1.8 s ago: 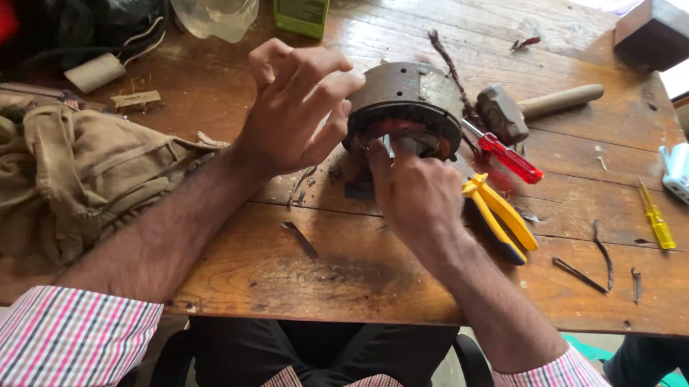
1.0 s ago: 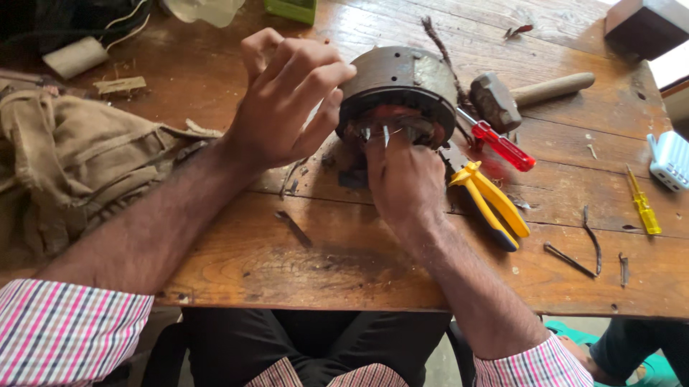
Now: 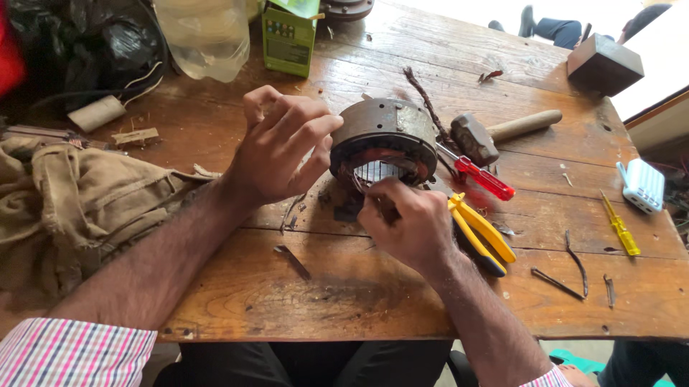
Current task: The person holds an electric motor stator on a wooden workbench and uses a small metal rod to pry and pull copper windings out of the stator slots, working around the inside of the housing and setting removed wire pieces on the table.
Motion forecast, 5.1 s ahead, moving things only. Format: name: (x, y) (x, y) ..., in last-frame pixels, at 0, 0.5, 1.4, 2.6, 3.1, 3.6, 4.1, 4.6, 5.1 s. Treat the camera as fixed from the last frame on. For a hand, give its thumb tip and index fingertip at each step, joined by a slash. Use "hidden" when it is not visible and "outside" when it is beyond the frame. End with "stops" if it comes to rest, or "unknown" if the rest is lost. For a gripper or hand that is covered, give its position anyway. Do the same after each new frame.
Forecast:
round metal motor stator: (384, 147) (374, 141) (378, 155) (368, 150) (370, 152) (369, 152) (363, 145) (356, 141) (363, 144)
twisted copper wire bundle: (363, 188) (381, 208) (414, 258) (383, 237) (391, 239) (388, 234) (380, 229) (383, 234) (398, 241)
left hand: (326, 138)/(334, 121) (328, 144)/(335, 130) (381, 223)/(382, 213) (368, 217)/(367, 208) (369, 218)/(365, 211) (370, 218)/(370, 212) (364, 209)/(360, 202) (357, 205)/(357, 199) (364, 209)/(366, 202)
right hand: (364, 201)/(372, 196) (385, 225)/(392, 220) (448, 266)/(444, 255) (383, 259)/(384, 234) (396, 251)/(391, 241) (400, 251)/(404, 235) (397, 253)/(400, 237) (398, 258)/(406, 227) (412, 250)/(408, 234)

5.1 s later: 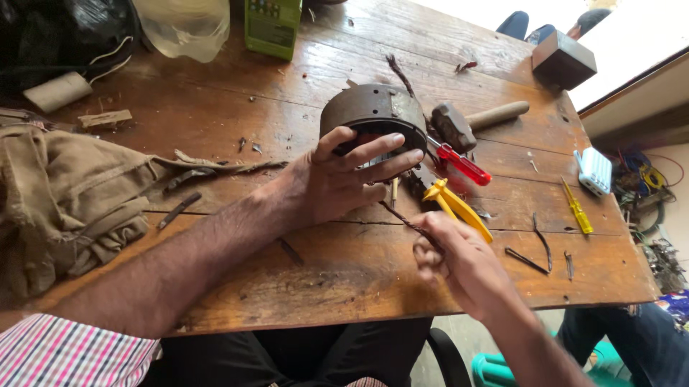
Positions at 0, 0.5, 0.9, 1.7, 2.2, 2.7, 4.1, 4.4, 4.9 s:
round metal motor stator: (374, 129) (375, 131) (376, 132) (371, 138) (382, 135) (388, 136) (400, 121) (403, 135) (403, 133)
twisted copper wire bundle: (407, 221) (407, 222) (408, 222) (406, 225) (414, 221) (397, 205) (381, 165) (370, 172) (373, 167)
left hand: (374, 191)/(376, 185) (375, 193)/(372, 189) (376, 191)/(369, 188) (369, 204)/(377, 197) (364, 177)/(365, 168) (386, 190)/(384, 183) (360, 137)/(375, 116) (358, 150)/(374, 132) (360, 148)/(377, 128)
right hand: (422, 229)/(414, 215) (423, 247)/(413, 232) (430, 248)/(433, 229) (431, 244)/(436, 234) (457, 233)/(460, 223) (391, 209)/(410, 216) (368, 170)/(374, 154) (371, 182)/(378, 166) (376, 174)/(381, 163)

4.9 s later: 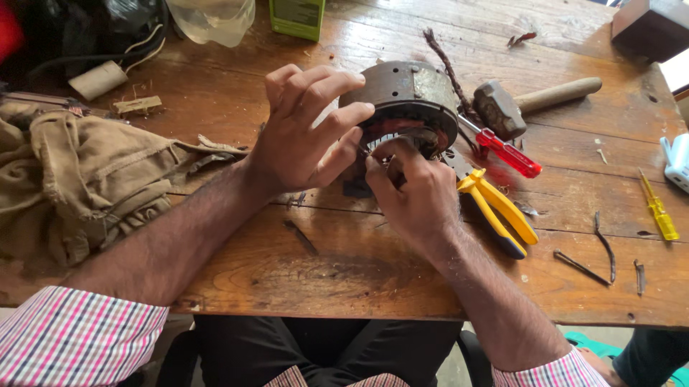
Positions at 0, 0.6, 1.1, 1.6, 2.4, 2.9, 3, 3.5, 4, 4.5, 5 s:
twisted copper wire bundle: (367, 154) (367, 152) (368, 152) hidden hidden (380, 157) (378, 157) (405, 195) (428, 208) (423, 222) (421, 232)
left hand: (350, 132)/(364, 107) (349, 136)/(359, 105) (349, 133)/(359, 105) (355, 139)/(365, 111) (377, 155)/(381, 141) (367, 162)/(372, 145) (364, 156)/(369, 141) (359, 161)/(361, 145) (399, 160)/(397, 147) (398, 182)/(396, 162) (401, 174)/(387, 168)
right hand: (370, 162)/(377, 150) (368, 163)/(377, 153) (371, 161)/(381, 151) (372, 161)/(378, 146) (376, 172)/(385, 145) (369, 180)/(382, 179) (367, 184)/(382, 185) (429, 219)/(429, 206) (457, 219)/(451, 208) (445, 242)/(445, 229) (462, 234)/(460, 218)

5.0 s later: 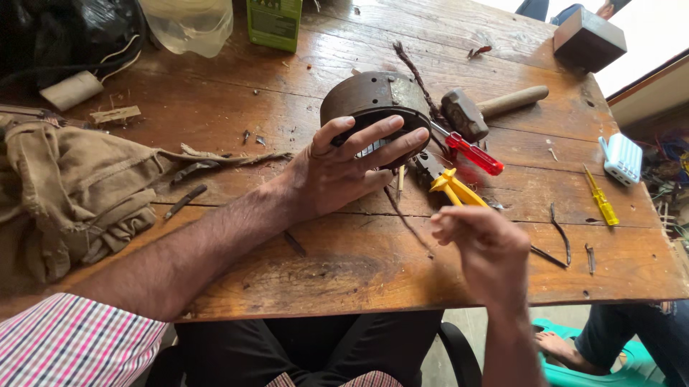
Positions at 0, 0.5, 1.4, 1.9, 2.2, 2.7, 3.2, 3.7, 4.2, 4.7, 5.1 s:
round metal motor stator: (376, 118) (376, 116) (375, 114) (371, 112) (371, 116) (374, 117) (372, 117) (372, 120) (371, 119) (382, 111) (402, 104)
twisted copper wire bundle: (409, 224) (415, 211) (420, 205) (400, 193) (398, 198) (412, 210) (401, 202) (407, 206) (412, 208) (420, 205) (368, 143)
left hand: (390, 172)/(377, 167) (387, 172)/(387, 165) (379, 168)/(385, 164) (375, 171)/(382, 165) (376, 174)/(380, 170) (375, 176)/(384, 168) (371, 175)/(375, 172) (373, 175)/(378, 175) (376, 171)/(379, 172) (377, 164)/(400, 152) (345, 95)/(354, 68)
right hand: (445, 223)/(443, 209) (405, 240)/(402, 231) (428, 262)/(425, 247) (411, 228)/(404, 201) (408, 239)/(419, 202) (419, 232)/(424, 193) (414, 228)/(407, 212) (431, 232)/(426, 215) (442, 236)/(446, 212) (485, 204)/(484, 196) (376, 163)/(378, 150)

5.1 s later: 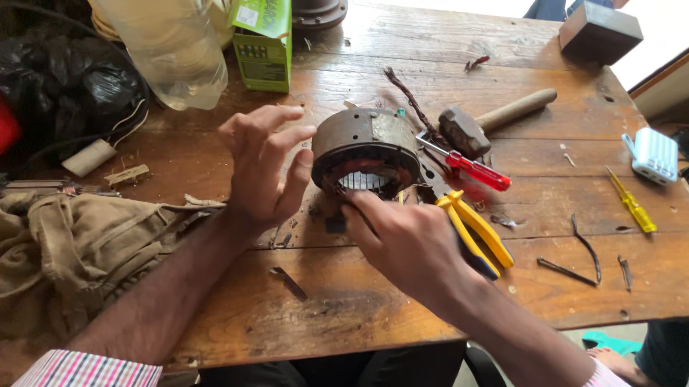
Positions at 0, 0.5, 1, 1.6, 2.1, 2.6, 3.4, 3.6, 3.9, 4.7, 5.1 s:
round metal motor stator: (366, 157) (358, 131) (350, 131) (344, 134) (337, 145) (337, 166) (342, 161) (346, 164) (351, 161) stops
twisted copper wire bundle: (343, 193) (355, 181) (349, 180) (343, 178) (346, 192) (336, 211) (364, 233) (395, 250) (404, 270) (400, 251) (363, 218)
left hand: (307, 154)/(310, 129) (309, 134)/(310, 111) (301, 137)/(301, 114) (298, 139)/(300, 120) (294, 153)/(292, 131) (285, 165)/(283, 144) (319, 207)/(341, 188) (332, 216)/(348, 210) (369, 217)/(371, 198) (350, 205)/(342, 200) (360, 214)/(345, 210)
right hand: (347, 218)/(350, 203) (343, 186)/(353, 178) (334, 187)/(347, 168) (328, 180)/(331, 169) (331, 203)/(345, 185) (336, 223)/(341, 212) (365, 257)/(376, 257) (406, 242)/(400, 232) (410, 247)/(402, 229) (482, 221)/(470, 189) (362, 263)/(354, 238)

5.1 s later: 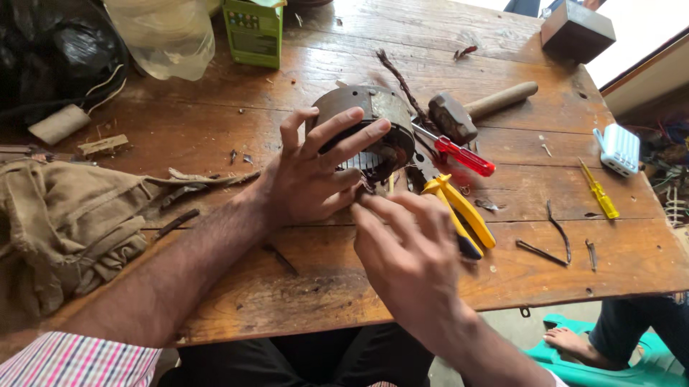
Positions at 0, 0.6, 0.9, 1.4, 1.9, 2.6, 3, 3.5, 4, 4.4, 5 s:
round metal motor stator: (363, 133) (358, 135) (356, 135) (352, 133) (352, 134) (353, 131) (347, 130) (351, 133) stops
twisted copper wire bundle: (366, 190) (369, 185) (376, 192) (386, 204) (386, 205) (386, 199) (389, 204) (393, 207) (398, 209) stops
left hand: (364, 186)/(350, 181) (354, 183)/(348, 177) (375, 194)/(367, 184) (365, 191)/(362, 181) (364, 188)/(353, 184) (361, 188)/(352, 184) (358, 184)/(350, 180) (360, 188)/(354, 186) (362, 189)/(364, 184) (364, 191)/(367, 186) (365, 190)/(357, 186)
right hand: (372, 228)/(366, 204) (376, 209)/(373, 188) (380, 218)/(380, 196) (381, 214)/(386, 198) (384, 212)/(380, 213) (390, 223)/(388, 207) (400, 228)/(395, 205) (406, 232)/(406, 219) (413, 238)/(407, 230) (426, 240)/(420, 217) (408, 248)/(419, 217)

